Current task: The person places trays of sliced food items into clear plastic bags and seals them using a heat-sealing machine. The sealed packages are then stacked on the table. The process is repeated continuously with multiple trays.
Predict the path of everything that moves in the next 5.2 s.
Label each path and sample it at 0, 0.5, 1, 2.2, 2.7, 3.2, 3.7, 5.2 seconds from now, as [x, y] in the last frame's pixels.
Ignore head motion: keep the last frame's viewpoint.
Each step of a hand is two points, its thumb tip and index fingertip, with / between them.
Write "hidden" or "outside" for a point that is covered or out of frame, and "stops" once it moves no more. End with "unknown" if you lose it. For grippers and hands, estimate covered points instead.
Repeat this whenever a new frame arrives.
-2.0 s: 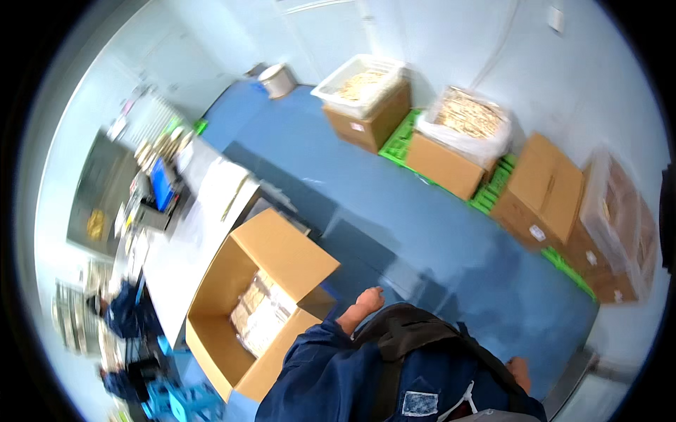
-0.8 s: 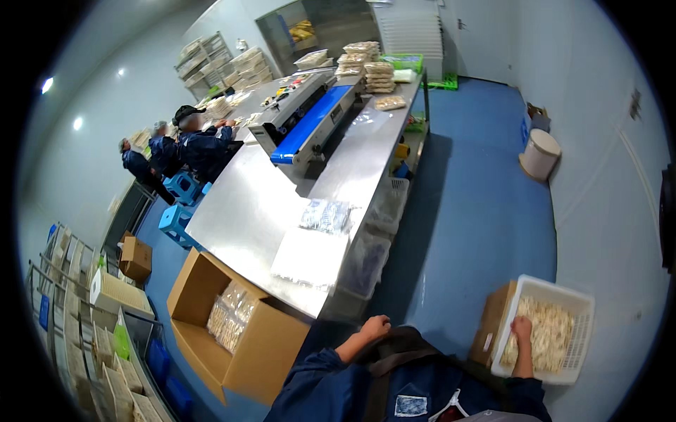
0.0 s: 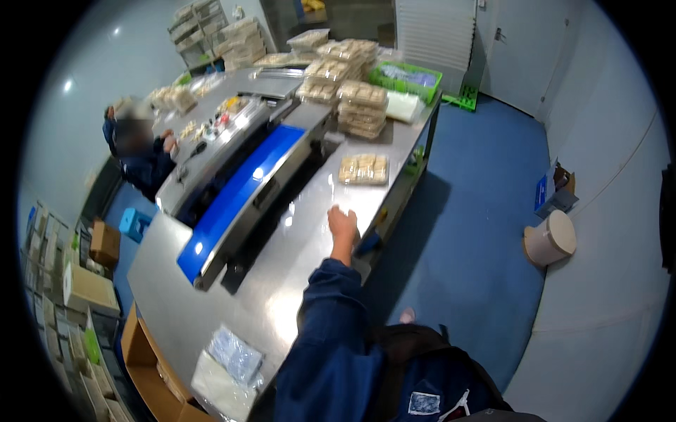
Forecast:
clear tray of pale slices: [363, 169] [363, 169] [363, 169] [363, 169] [362, 182] [371, 149] [385, 186] [346, 199]
clear plastic bag: [317, 206] [310, 224] [306, 214] [352, 206] [341, 221] [344, 198] [335, 173] [341, 198]
left hand: [351, 213]/[338, 210] [336, 222]/[331, 221] [328, 234]/[327, 232] [368, 230]/[366, 229] [346, 253]/[339, 255] [331, 209]/[332, 220] [351, 203]/[343, 203] [373, 204]/[372, 206]
right hand: [461, 386]/[462, 386] [479, 236]/[478, 235] [405, 160]/[400, 158] [389, 210]/[385, 206] [367, 164]/[367, 166] [374, 135]/[375, 138] [385, 162]/[388, 165] [367, 175]/[374, 192]

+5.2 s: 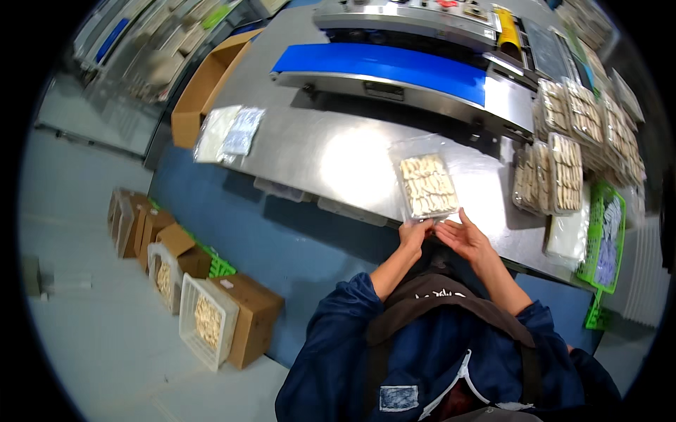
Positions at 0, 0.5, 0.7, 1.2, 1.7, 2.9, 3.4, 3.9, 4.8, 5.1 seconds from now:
clear tray of pale slices: [428, 186] [453, 218] [456, 250] [472, 168] [471, 175] [483, 236] [475, 214] [463, 199] [357, 182] [301, 146]
clear plastic bag: [425, 179] [465, 223] [473, 256] [481, 162] [481, 167] [494, 236] [485, 211] [472, 193] [359, 175] [303, 143]
left hand: [430, 221]/[430, 220] [395, 196]/[395, 189] [411, 196]/[429, 207] [425, 178]/[436, 170] [419, 187]/[430, 174] [436, 213]/[452, 213] [432, 206]/[452, 203] [418, 200]/[435, 194] [331, 194]/[343, 185] [284, 155]/[288, 159]
right hand: [462, 207]/[446, 219] [492, 242]/[485, 236] [507, 269]/[499, 265] [598, 238]/[604, 244] [610, 251]/[604, 256] [598, 218]/[595, 217] unknown

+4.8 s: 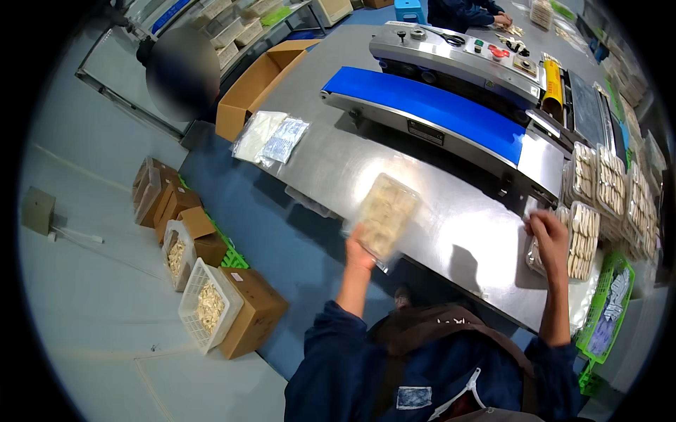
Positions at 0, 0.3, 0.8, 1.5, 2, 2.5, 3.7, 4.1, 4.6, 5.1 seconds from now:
clear tray of pale slices: [386, 216] [338, 170] stops
clear plastic bag: [389, 210] [341, 166] [342, 161] stops
clear tray of pale slices: [582, 241] [582, 241] [582, 241] [582, 241] [582, 241] [569, 238] [456, 278] [459, 271] [465, 283] [475, 279]
clear plastic bag: hidden hidden hidden [554, 186] [461, 242] [444, 234] [440, 215] [443, 215] [459, 212] [485, 187]
left hand: [358, 221]/[371, 214] [320, 173]/[323, 177] [361, 230]/[353, 228] [540, 255]/[531, 258] [419, 255]/[423, 246] [406, 239]/[405, 234] [427, 231]/[425, 225] [419, 222]/[417, 216] [431, 238]/[427, 231] [453, 242]/[452, 229]
right hand: [534, 227]/[530, 224] [535, 318]/[532, 319] [565, 308]/[567, 313] [535, 255]/[537, 263] [460, 280]/[466, 280] [590, 247]/[587, 252] [486, 264]/[475, 269] [489, 263]/[485, 265] [499, 280]/[497, 286] [521, 246]/[511, 243]

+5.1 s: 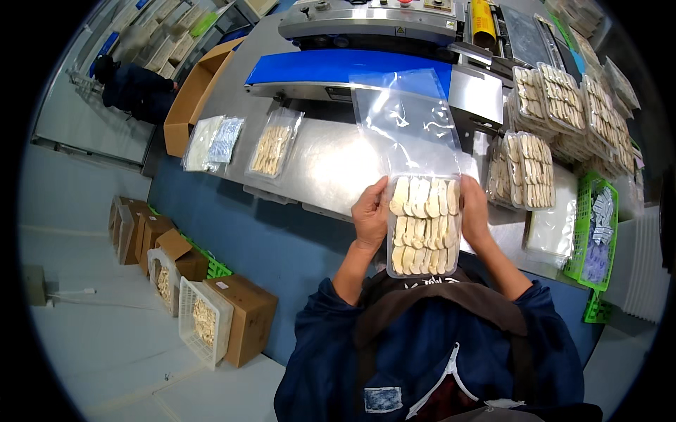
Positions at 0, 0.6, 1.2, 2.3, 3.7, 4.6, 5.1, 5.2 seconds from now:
clear tray of pale slices: [424, 226] [419, 229] [416, 206] [433, 211] [473, 213] [472, 216] [457, 198] [442, 196]
clear plastic bag: [408, 129] [411, 140] [417, 209] [441, 215] [478, 212] [474, 214] [465, 196] [450, 191]
left hand: [387, 192]/[383, 179] [375, 208]/[375, 190] [385, 235]/[390, 233] [370, 204]/[356, 191] [432, 192]/[451, 190] [435, 200]/[448, 201] [418, 194]/[437, 190] [407, 195]/[424, 191]
right hand: [465, 180]/[455, 181] [457, 199]/[458, 204] [449, 239]/[451, 241] [476, 231]/[469, 225] [599, 232]/[597, 233] [595, 241]/[596, 244] [491, 179]/[488, 179] [476, 180]/[466, 174]

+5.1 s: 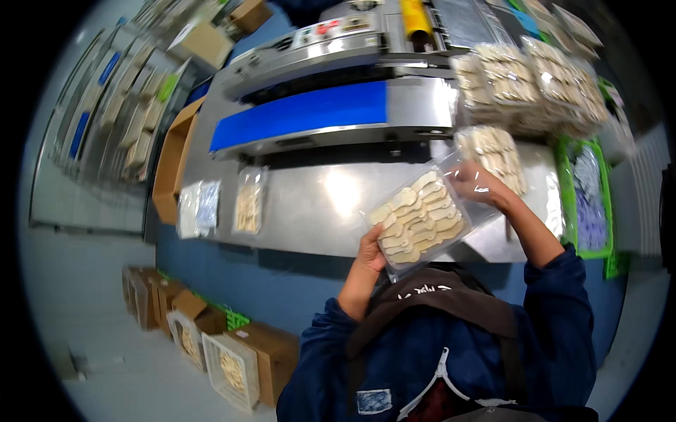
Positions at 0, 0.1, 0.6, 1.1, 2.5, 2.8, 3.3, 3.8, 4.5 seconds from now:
clear tray of pale slices: [418, 219] [405, 220] [288, 200] [283, 203] stops
clear plastic bag: [429, 213] [412, 212] [289, 195] stops
clear tray of pale slices: [493, 156] [493, 156] [493, 156] [493, 156] [493, 156] [500, 162] [401, 244] [399, 265] [396, 266]
clear plastic bag: hidden hidden hidden hidden [355, 216] [371, 205] [373, 209] [357, 180] [395, 257]
left hand: [382, 224]/[404, 213] [373, 226]/[393, 216] [278, 215]/[287, 210] [336, 216]/[326, 210] [328, 238]/[328, 230] [333, 231]/[331, 225] [346, 215]/[348, 217] [356, 247]/[348, 237] [379, 295]/[377, 294]
right hand: [451, 190]/[449, 189] [434, 196]/[424, 193] [497, 201]/[494, 201] [544, 226]/[548, 225] [528, 159]/[533, 152] [528, 158]/[527, 165] [424, 212]/[427, 219] [425, 206]/[426, 212] [434, 274]/[437, 276]

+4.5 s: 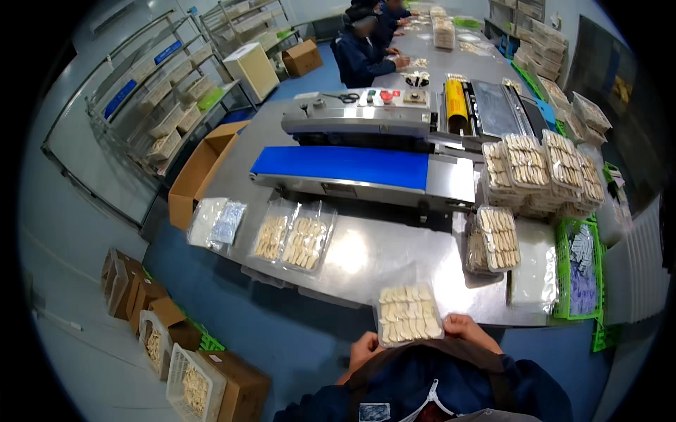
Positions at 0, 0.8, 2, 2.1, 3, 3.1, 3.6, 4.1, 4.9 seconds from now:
clear tray of pale slices: [409, 313] [412, 265] [457, 279] [472, 279] [468, 274] [475, 274] [408, 279] [350, 248] [357, 245]
clear plastic bag: [408, 306] [414, 271] [464, 277] [479, 278] [473, 272] [480, 272] [413, 272] [351, 244] [361, 238]
small purple sachet: hidden hidden [572, 253] [539, 267] hidden hidden hidden hidden hidden
blue-striped white sachet: hidden hidden hidden hidden [553, 237] [515, 251] hidden hidden hidden
left hand: [386, 340]/[384, 339] [393, 303]/[390, 297] [415, 263]/[434, 262] [426, 260]/[448, 258] [431, 267]/[446, 264] [438, 263]/[454, 261] [376, 281]/[395, 272] [336, 270]/[330, 280] [505, 286]/[503, 281]
right hand: [442, 324]/[444, 326] [440, 289]/[434, 286] [582, 255]/[580, 257] [551, 263]/[550, 264] [560, 236]/[560, 236] [522, 248]/[521, 249] [437, 242]/[431, 235] [534, 290]/[532, 290] [533, 288]/[533, 297]

